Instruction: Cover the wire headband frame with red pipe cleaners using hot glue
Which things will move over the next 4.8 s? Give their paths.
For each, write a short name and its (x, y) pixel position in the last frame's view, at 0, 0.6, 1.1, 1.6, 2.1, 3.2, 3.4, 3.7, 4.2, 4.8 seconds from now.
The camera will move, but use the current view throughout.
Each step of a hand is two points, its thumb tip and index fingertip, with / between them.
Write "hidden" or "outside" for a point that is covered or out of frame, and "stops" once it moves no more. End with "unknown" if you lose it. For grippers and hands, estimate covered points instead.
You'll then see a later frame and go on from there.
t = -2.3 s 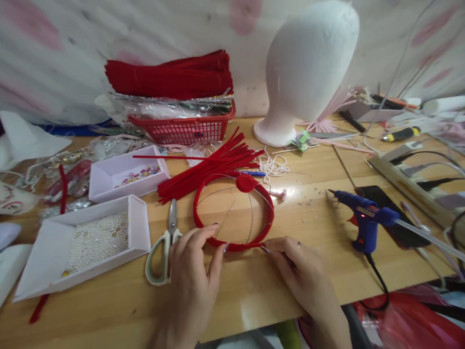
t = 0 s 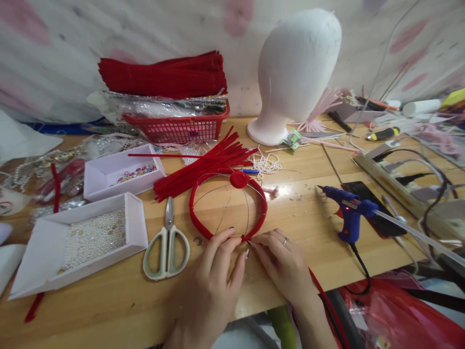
left hand: (236, 252)/(241, 240) (240, 242)/(244, 243) (239, 243)/(245, 242) (237, 244)/(242, 242) (237, 244)/(241, 244) (233, 247)/(240, 247) stops
right hand: (257, 241)/(251, 244) (265, 241)/(251, 243) (267, 243)/(251, 244) (264, 238)/(257, 242) (264, 238)/(257, 242) (264, 237)/(255, 241) (268, 237)/(260, 241) stops

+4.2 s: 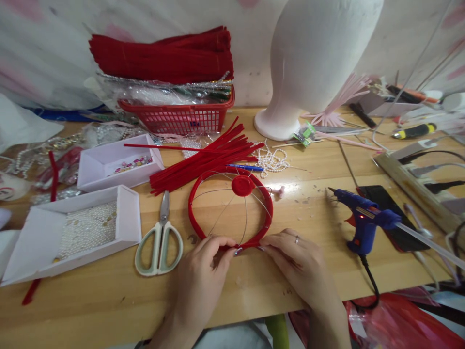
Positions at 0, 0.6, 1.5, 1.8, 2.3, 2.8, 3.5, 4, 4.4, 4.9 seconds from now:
red wire headband frame: (230, 207) (231, 208) (231, 210) (230, 210) (251, 214) (234, 218) (235, 210) (233, 218) (223, 217) (227, 208)
red pipe cleaner: (248, 245) (248, 244) (242, 246) (237, 248) (238, 244) (233, 256) (244, 248) (239, 258) (226, 270) (189, 268)
right hand: (267, 241)/(257, 246) (266, 241)/(257, 245) (268, 240)/(265, 243) (263, 243)/(261, 248) (249, 251)/(247, 253) (254, 268)/(245, 259) (271, 242)/(268, 230) (270, 255)/(248, 245) (240, 286)/(228, 277) (367, 229)/(387, 243)

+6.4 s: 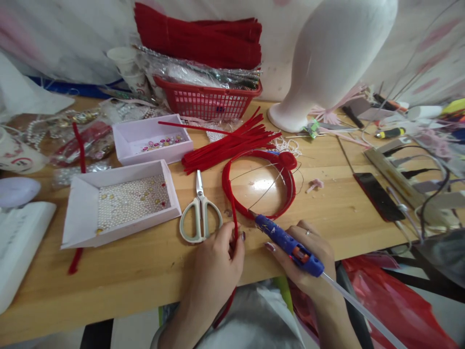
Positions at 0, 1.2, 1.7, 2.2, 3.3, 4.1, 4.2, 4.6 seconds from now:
red wire headband frame: (259, 185) (260, 184) (260, 184) (259, 185) (272, 188) (267, 189) stops
blue hot glue gun: (289, 246) (295, 247) (333, 253) hidden (367, 191) stops
red pipe cleaner: (236, 236) (236, 236) (236, 236) (234, 234) (254, 223) (272, 217) stops
left hand: (237, 236)/(241, 232) (238, 236)/(241, 234) (239, 235)/(241, 236) (242, 234)/(238, 231) (261, 186)/(265, 169) (298, 167)/(305, 170) (299, 168)/(304, 172) (296, 167)/(305, 177)
right hand: (268, 242)/(285, 253) (272, 243)/(283, 250) (303, 237)/(305, 239) unknown

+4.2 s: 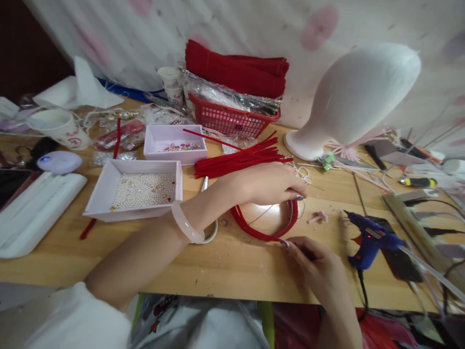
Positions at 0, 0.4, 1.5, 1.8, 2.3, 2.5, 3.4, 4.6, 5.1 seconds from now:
red wire headband frame: (265, 209) (263, 210) (269, 206) (282, 212) (281, 211) (280, 212) (280, 212) stops
red pipe cleaner: (269, 238) (268, 239) (269, 237) (270, 240) (271, 240) (271, 241) (272, 244) (270, 244) (269, 254)
left hand: (298, 195)/(304, 200) (295, 193)/(303, 205) (284, 164)/(297, 161) (244, 189)/(239, 179) (250, 194)/(252, 192) (248, 193)/(252, 191) (255, 198)/(247, 189) (232, 186)/(236, 192) (261, 243)/(254, 254)
right hand: (284, 241)/(282, 248) (287, 236)/(285, 240) (287, 235)/(285, 239) (288, 242)/(284, 242) (288, 243)/(284, 244) (287, 243)/(284, 244) (285, 251)/(283, 255) (281, 251)/(280, 257) (288, 261)/(284, 261)

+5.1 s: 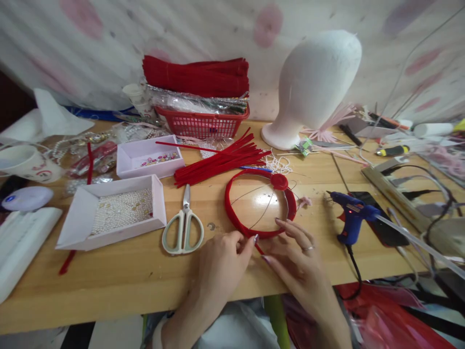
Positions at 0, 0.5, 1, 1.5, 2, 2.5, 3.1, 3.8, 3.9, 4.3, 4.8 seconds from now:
blue hot glue gun: (354, 210) (355, 211) (327, 234) (288, 266) (286, 265) (286, 266) (285, 265) (293, 261) (294, 261) (293, 266) (296, 266)
red pipe cleaner: (259, 248) (267, 261) stops
right hand: (276, 252)/(272, 252) (336, 215)/(346, 220) unknown

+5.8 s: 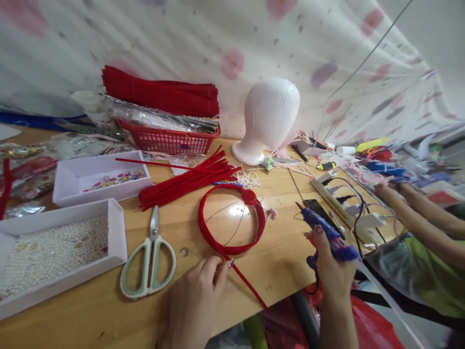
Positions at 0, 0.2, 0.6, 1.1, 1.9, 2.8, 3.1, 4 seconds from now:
blue hot glue gun: (327, 236) (320, 222) (312, 215) stops
red pipe cleaner: (244, 279) (245, 279) (244, 278) (239, 273) (239, 245) (234, 245) stops
left hand: (219, 264)/(220, 272) (219, 264)/(220, 274) (222, 262)/(222, 276) (224, 263)/(226, 270) (218, 264)/(225, 270) (201, 258)/(220, 233) (201, 257)/(215, 235) (200, 257)/(202, 232)
right hand: (313, 227)/(307, 235) (308, 212)/(303, 226) (302, 210)/(300, 218) unknown

